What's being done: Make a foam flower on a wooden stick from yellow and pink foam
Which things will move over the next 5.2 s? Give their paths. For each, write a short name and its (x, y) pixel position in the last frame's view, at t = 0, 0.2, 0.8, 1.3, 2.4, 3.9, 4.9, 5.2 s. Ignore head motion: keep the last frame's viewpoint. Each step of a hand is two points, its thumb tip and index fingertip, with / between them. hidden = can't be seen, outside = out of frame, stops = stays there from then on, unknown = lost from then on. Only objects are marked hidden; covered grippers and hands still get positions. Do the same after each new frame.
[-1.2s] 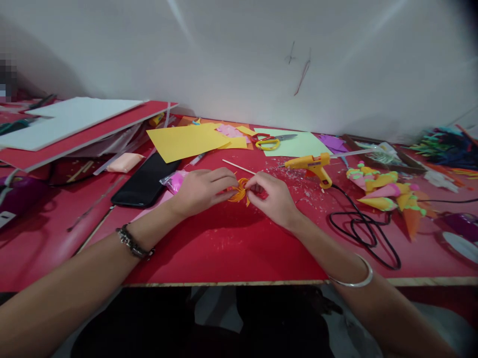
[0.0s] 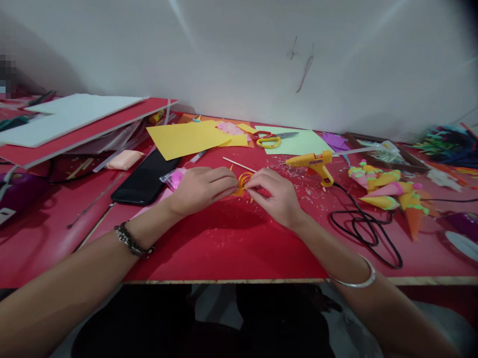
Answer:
yellow foam swirl flower: (243, 185) (242, 185) (241, 192) (242, 189) (238, 197) (234, 195) (229, 194) (229, 194)
left hand: (234, 190)/(235, 186) (234, 190)/(233, 186) (234, 192)/(234, 188) (234, 191)/(231, 189) (236, 196)/(231, 196) (241, 216)/(249, 176) (242, 206)/(238, 197) (244, 210)/(236, 197)
right hand: (251, 188)/(246, 192) (251, 186)/(248, 187) (249, 188)/(248, 192) (251, 185)/(249, 187) (248, 195)/(247, 196) (247, 196)/(250, 198) (247, 198)/(244, 191) (242, 203)/(241, 192)

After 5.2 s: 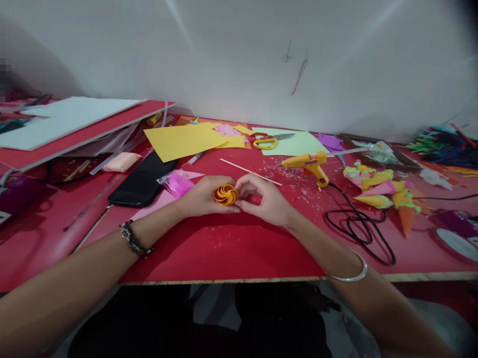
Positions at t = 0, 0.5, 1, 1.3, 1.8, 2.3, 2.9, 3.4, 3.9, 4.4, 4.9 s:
yellow foam swirl flower: (226, 195) (226, 199) (225, 198) (226, 204) (225, 202) (227, 202) (231, 198) (234, 207) stops
pink foam cone: (155, 206) (155, 206) (155, 206) (155, 206) (155, 206) (155, 206) (155, 206) (159, 203) (195, 186) (240, 164) (244, 159)
left hand: (240, 210)/(233, 198) (238, 211)/(231, 199) (237, 208)/(236, 198) (238, 214)/(240, 205) (235, 213)/(236, 206) (236, 215)/(236, 204) (233, 213)/(241, 182) (169, 202)/(162, 194) (156, 199)/(158, 197) (229, 161)/(225, 176) (242, 172)/(239, 166)
right hand: (238, 204)/(237, 192) (238, 200)/(236, 192) (238, 205)/(231, 191) (235, 208)/(227, 193) (235, 211)/(228, 195) (230, 216)/(222, 196) (235, 208)/(233, 192) (241, 202)/(240, 184) (248, 193)/(247, 180) (252, 185)/(249, 164) (258, 178)/(256, 157)

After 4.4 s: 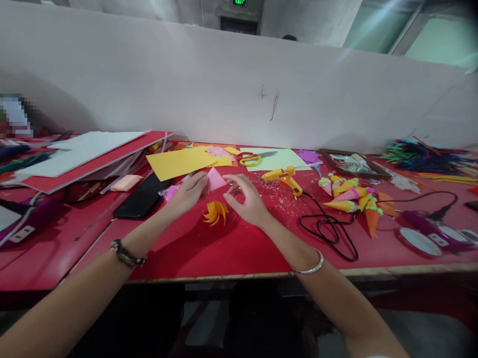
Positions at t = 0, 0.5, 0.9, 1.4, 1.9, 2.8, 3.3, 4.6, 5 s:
pink foam cone: (214, 180) (221, 176) (216, 179) (227, 194) (223, 199) (210, 177) (209, 177) (211, 181) (210, 182)
yellow hot glue gun: (284, 176) (284, 176) (284, 176) (284, 176) (284, 176) (284, 176) (278, 171) (247, 170) (248, 170)
left hand: (209, 178)/(208, 190) (223, 186)/(220, 182) (220, 187)/(220, 182) (223, 193)/(228, 187) (228, 201)/(226, 194) (215, 184)/(211, 180) (214, 185)/(209, 178) (209, 182)/(211, 177) (208, 181)/(210, 177)
right hand: (227, 195)/(223, 180) (232, 190)/(229, 174) (231, 194)/(225, 179) (221, 205)/(219, 181) (222, 206)/(215, 194) (289, 196)/(298, 186) (283, 179)/(287, 176) (248, 189)/(252, 178) (255, 187)/(255, 179)

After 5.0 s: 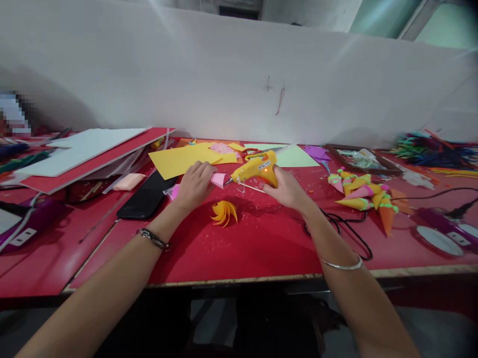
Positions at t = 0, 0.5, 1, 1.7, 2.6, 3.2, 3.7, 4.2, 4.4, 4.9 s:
left hand: (214, 179)/(216, 175) (214, 180)/(216, 175) (216, 185)/(214, 182) (215, 189)/(215, 188) (217, 193)/(211, 195) (219, 194)/(210, 194) (222, 191)/(220, 191) (221, 185)/(220, 171) (215, 181)/(215, 171) (212, 178)/(212, 171)
right hand: (265, 185)/(264, 176) (269, 179)/(269, 165) (260, 184)/(265, 165) (268, 180)/(266, 165) (265, 180)/(264, 165) (264, 178)/(263, 162) (258, 180)/(261, 164) (252, 182)/(263, 166) (254, 184)/(260, 170) (261, 184)/(259, 173)

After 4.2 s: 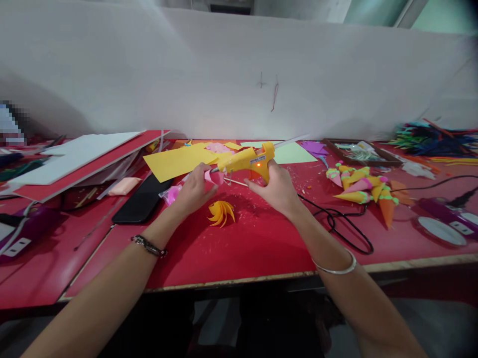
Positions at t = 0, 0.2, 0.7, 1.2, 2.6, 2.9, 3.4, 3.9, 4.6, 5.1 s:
pink foam cone: (212, 177) (206, 175) (205, 175) (206, 174) (209, 179) (211, 181) (213, 183) (212, 192) (194, 190) (194, 190)
yellow hot glue gun: (250, 161) (248, 161) (248, 163) (251, 163) (278, 168) (273, 169) stops
left hand: (217, 185)/(214, 171) (210, 182)/(209, 171) (207, 178)/(206, 171) (205, 176)/(203, 169) (206, 186)/(205, 177) (206, 189)/(206, 182) (209, 191)/(206, 183) (208, 194)/(211, 178) (232, 207)/(241, 197) (232, 218)/(240, 213)
right hand: (247, 180)/(258, 164) (249, 182)/(255, 167) (256, 182)/(254, 171) (261, 178)/(260, 169) (288, 185)/(296, 180) (233, 191)/(227, 190) (220, 203)/(216, 202) (224, 199)/(221, 202) (231, 190)/(230, 191) (231, 192)/(229, 193)

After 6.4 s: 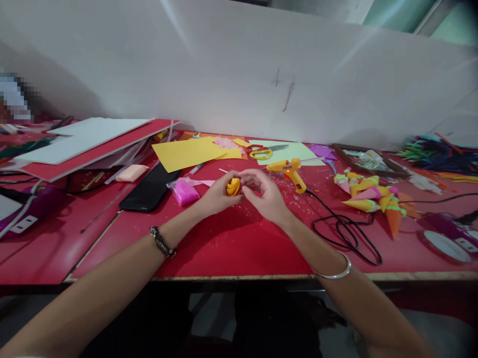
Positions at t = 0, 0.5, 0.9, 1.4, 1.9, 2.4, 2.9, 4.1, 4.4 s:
yellow foam swirl flower: (234, 186) (235, 188) (241, 190) (241, 188) (244, 185) stops
left hand: (245, 196)/(244, 181) (243, 197)/(244, 178) (244, 201)/(247, 177) (242, 200)/(250, 174) (246, 199)/(249, 176) (242, 193)/(246, 175) (246, 193)/(240, 181) (242, 183)/(242, 188) (242, 182)/(242, 185)
right hand: (245, 188)/(240, 176) (238, 199)/(230, 180) (237, 197)/(234, 187) (242, 190)/(239, 185) (250, 179)/(248, 174) (250, 178)/(247, 174) (248, 180)/(247, 178) (242, 191)/(238, 180) (240, 192)/(237, 180)

